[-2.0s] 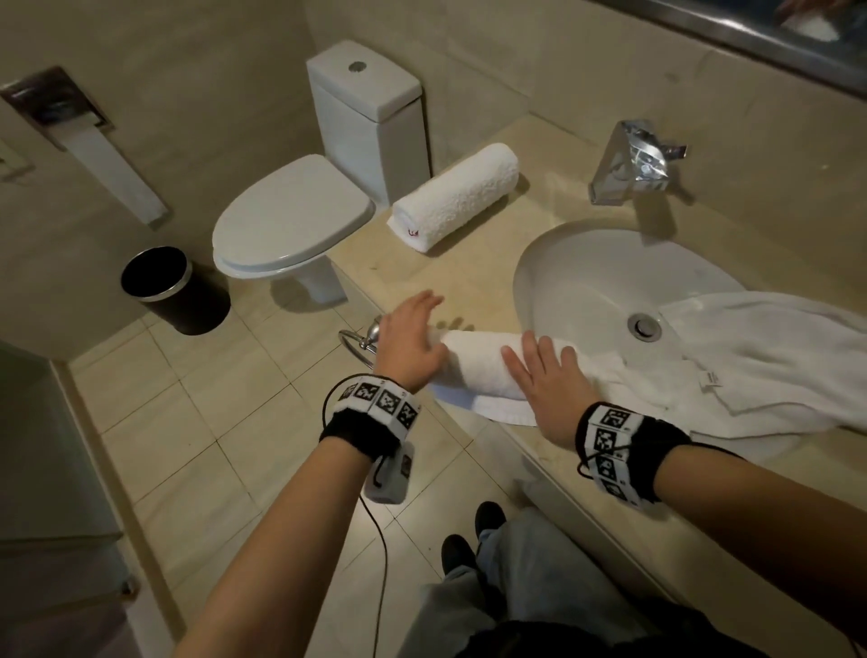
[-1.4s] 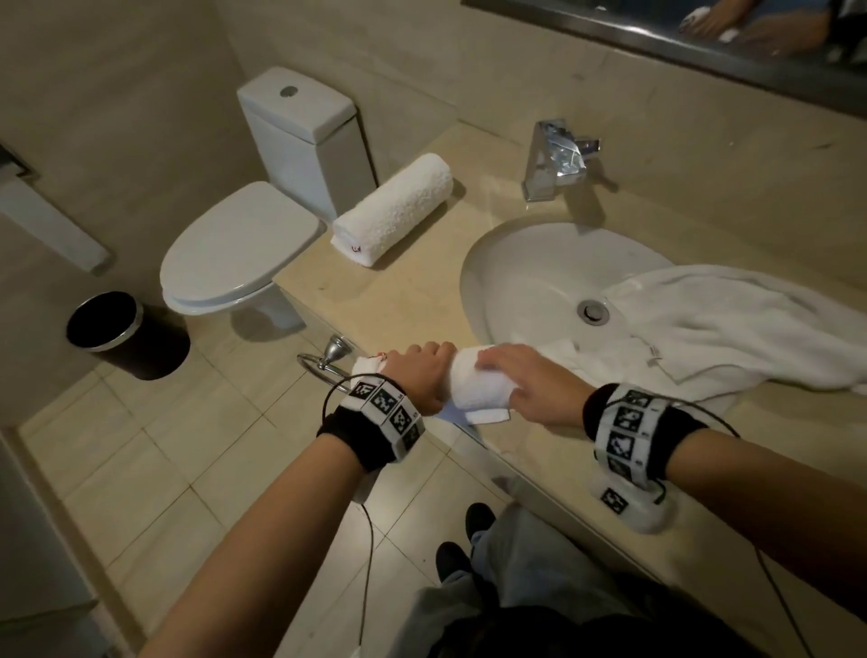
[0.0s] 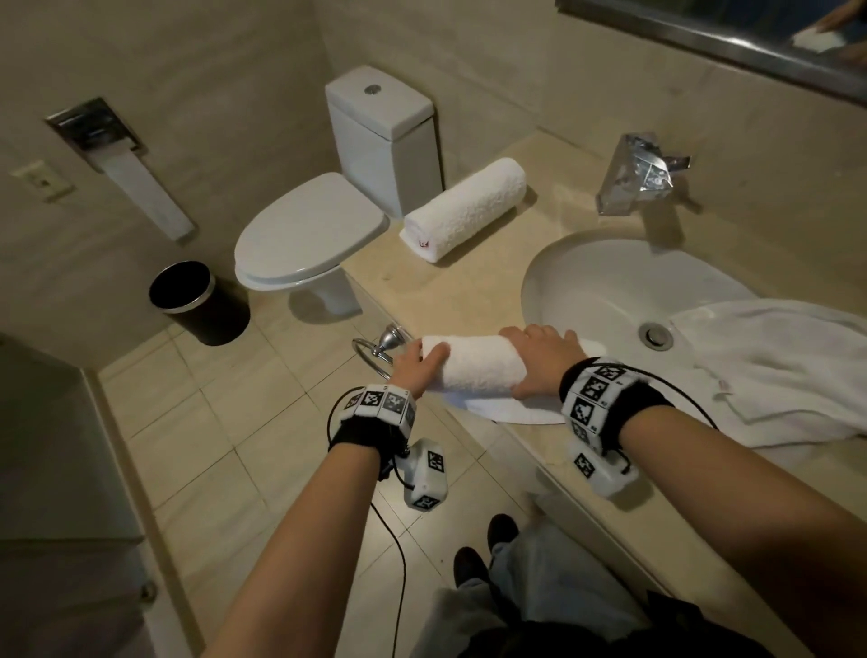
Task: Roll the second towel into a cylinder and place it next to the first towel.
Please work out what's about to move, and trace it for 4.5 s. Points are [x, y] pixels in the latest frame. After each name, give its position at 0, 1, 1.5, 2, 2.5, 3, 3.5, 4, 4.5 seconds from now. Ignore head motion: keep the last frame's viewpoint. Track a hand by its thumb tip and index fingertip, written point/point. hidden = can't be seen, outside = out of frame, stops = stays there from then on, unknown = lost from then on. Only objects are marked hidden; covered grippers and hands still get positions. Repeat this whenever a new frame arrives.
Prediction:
white towel with red logo: [490, 366] [509, 358] [529, 374] [521, 376] [520, 373] [519, 363] [499, 356] [461, 344] [506, 369]
left hand: [448, 345]/[431, 340] [506, 382]/[499, 331] [521, 408]/[519, 348] [493, 405]/[512, 345] [501, 410]/[513, 341] [502, 398]/[488, 356] [498, 378]/[490, 392] [504, 345]/[478, 371] [449, 351]/[399, 333]
right hand: [508, 392]/[501, 334] [524, 407]/[507, 346] [605, 350]/[613, 381] [599, 350]/[599, 349] [603, 358]/[592, 370] [604, 341]/[593, 342] [541, 368]/[556, 373] [503, 372]/[510, 352] [566, 401]/[544, 360]

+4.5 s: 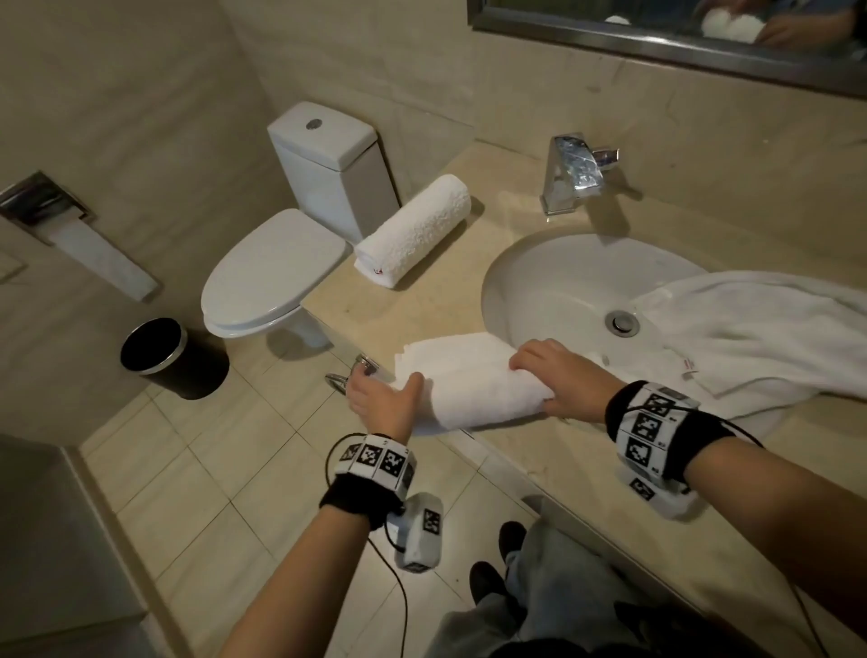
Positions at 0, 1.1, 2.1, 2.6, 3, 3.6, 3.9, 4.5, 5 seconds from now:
white towel with red logo: [474, 384] [457, 410] [444, 385] [435, 371] [429, 366] [431, 370] stops
left hand: [415, 375]/[364, 365] [379, 420]/[368, 427] [348, 390]/[377, 394] [391, 389]/[379, 383] [382, 385]/[348, 381] [356, 392]/[360, 393] [362, 402]/[368, 407] [363, 425]/[367, 414] [412, 417]/[403, 351]
right hand: [537, 407]/[509, 370] [557, 435]/[509, 395] [498, 352]/[495, 345] [485, 317]/[487, 301] [465, 339]/[459, 314] [448, 366]/[420, 342] [451, 364]/[425, 345] [454, 368]/[425, 343] [445, 404]/[420, 350]

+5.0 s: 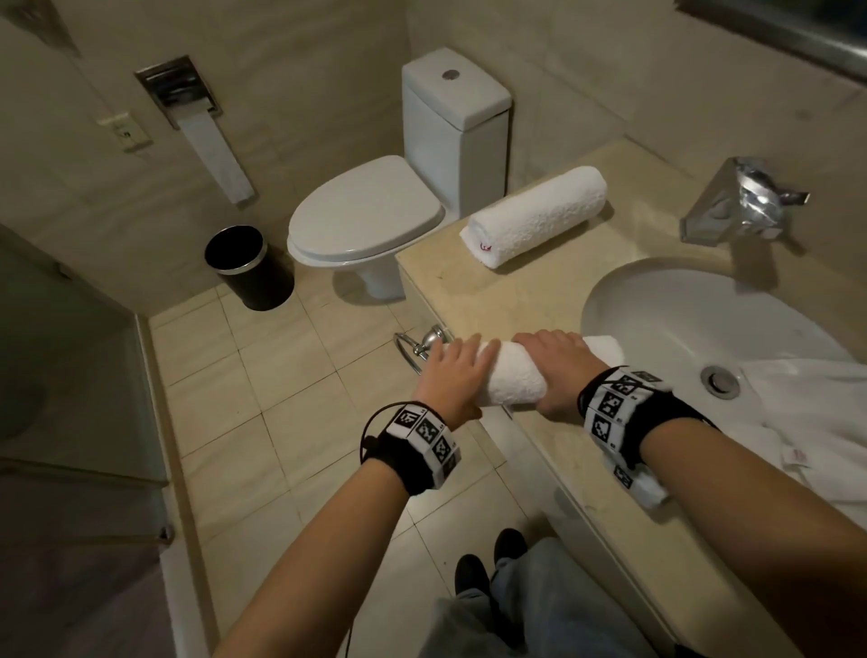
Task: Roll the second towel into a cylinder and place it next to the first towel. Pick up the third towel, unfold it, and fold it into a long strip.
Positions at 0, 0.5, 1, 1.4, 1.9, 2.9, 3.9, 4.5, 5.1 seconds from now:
white towel with red logo: [519, 370] [535, 341] [522, 315] [540, 306] [520, 314] [521, 306] [526, 313] [529, 297] [558, 299]
left hand: [481, 405]/[493, 337] [454, 387]/[482, 324] [471, 341]/[478, 291] [493, 319]/[471, 276] [563, 392]/[577, 382] [435, 329]/[432, 320] [460, 309]/[461, 315] [438, 276]/[424, 260] [474, 337]/[496, 267]
right hand: [520, 405]/[510, 342] [602, 408]/[564, 330] [576, 345]/[545, 297] [598, 341]/[624, 282] [737, 485]/[754, 467] [582, 326]/[599, 313] [576, 340]/[586, 320] [576, 332]/[597, 290] [600, 344]/[613, 298]

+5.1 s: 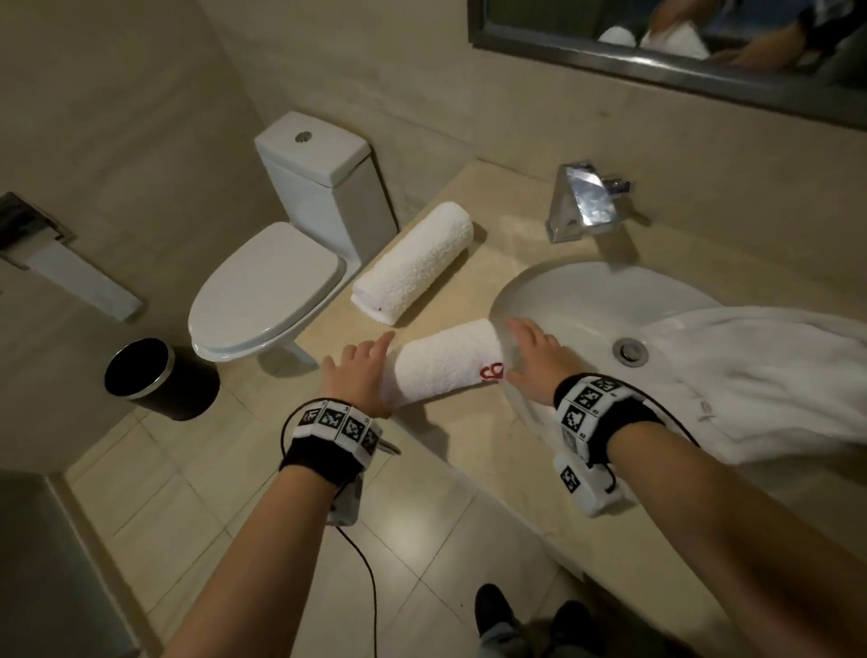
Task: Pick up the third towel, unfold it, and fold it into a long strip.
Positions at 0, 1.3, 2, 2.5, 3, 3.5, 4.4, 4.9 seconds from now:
white towel with red logo: [443, 362] [397, 351] stops
white towel with red logo: [765, 380] [844, 393] outside outside outside [834, 571] [866, 562] [856, 507]
left hand: [393, 403]/[391, 329] [738, 429]/[744, 406] outside [754, 467]/[734, 445] [778, 529]/[750, 481] [653, 564]/[641, 558] [816, 548]/[827, 548] [737, 353]/[725, 337]
right hand: [509, 371]/[507, 322] outside/[856, 408] outside outside outside outside outside outside

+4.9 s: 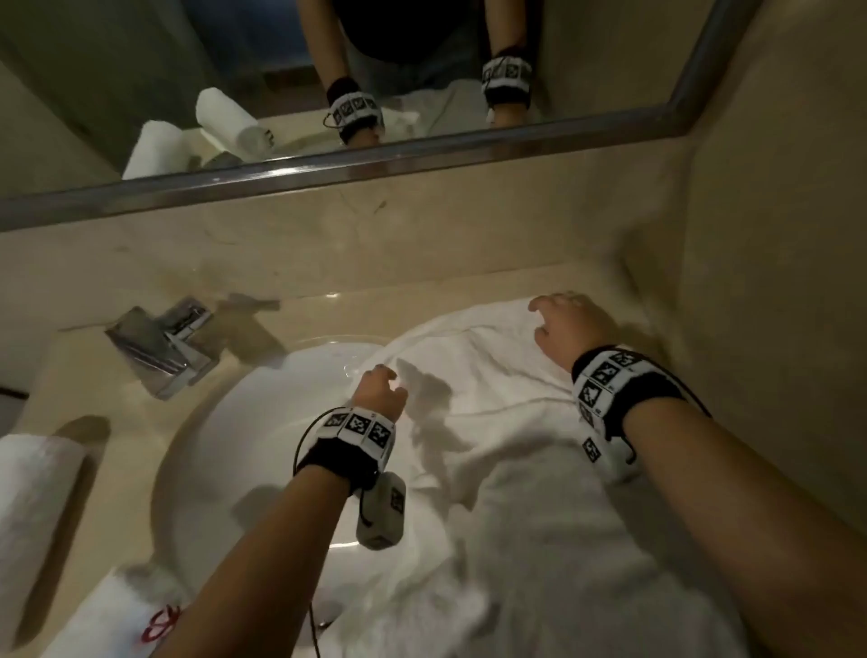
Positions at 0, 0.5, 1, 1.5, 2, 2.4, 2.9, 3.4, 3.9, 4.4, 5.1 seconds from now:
white towel with red logo: [528, 468] [538, 444] [538, 419] [567, 456] [571, 458] [590, 429] [571, 478] [569, 518] [566, 548] [585, 582] [683, 649]
left hand: [399, 388]/[390, 373] [382, 330]/[368, 322] [410, 259]/[419, 232] [445, 245]/[473, 249] [482, 315]/[487, 295] [537, 176]/[528, 183] [496, 360]/[503, 350] [454, 626]/[408, 581] outside/[379, 636] outside outside
right hand: [544, 321]/[533, 297] [557, 325]/[550, 307] [598, 233]/[591, 219] [422, 315]/[465, 295] [571, 291]/[559, 289] [705, 188]/[704, 156] [593, 397]/[574, 382] [507, 534]/[471, 517] [476, 615]/[448, 561] [438, 643]/[427, 621] outside/[767, 653]

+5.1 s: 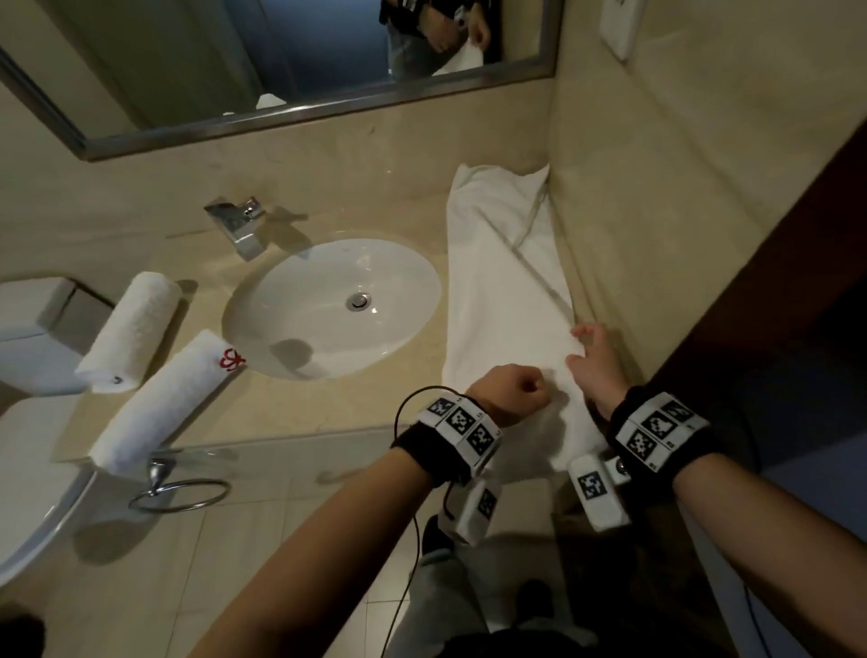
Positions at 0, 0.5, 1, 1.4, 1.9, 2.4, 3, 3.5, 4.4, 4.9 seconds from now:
white towel with red logo: [512, 312] [512, 321] [505, 330] [504, 327] [508, 309] [502, 299] [498, 287] [506, 297] [502, 314] [491, 321]
left hand: [547, 393]/[539, 401] [455, 436]/[450, 438] [452, 457]/[460, 444] [454, 461]/[442, 452] [463, 378]/[463, 368] [460, 325]/[468, 314] [471, 305]/[468, 309] [469, 312]/[471, 312] [465, 288]/[480, 267] [454, 273]/[467, 262]
right hand: [574, 361]/[572, 333] [562, 416]/[575, 412] [561, 470]/[558, 457] [557, 467]/[568, 446] [547, 363]/[550, 351] [522, 311]/[529, 319] [515, 258]/[509, 257] [560, 235]/[574, 235] [524, 248]/[545, 257] [529, 257]/[538, 262]

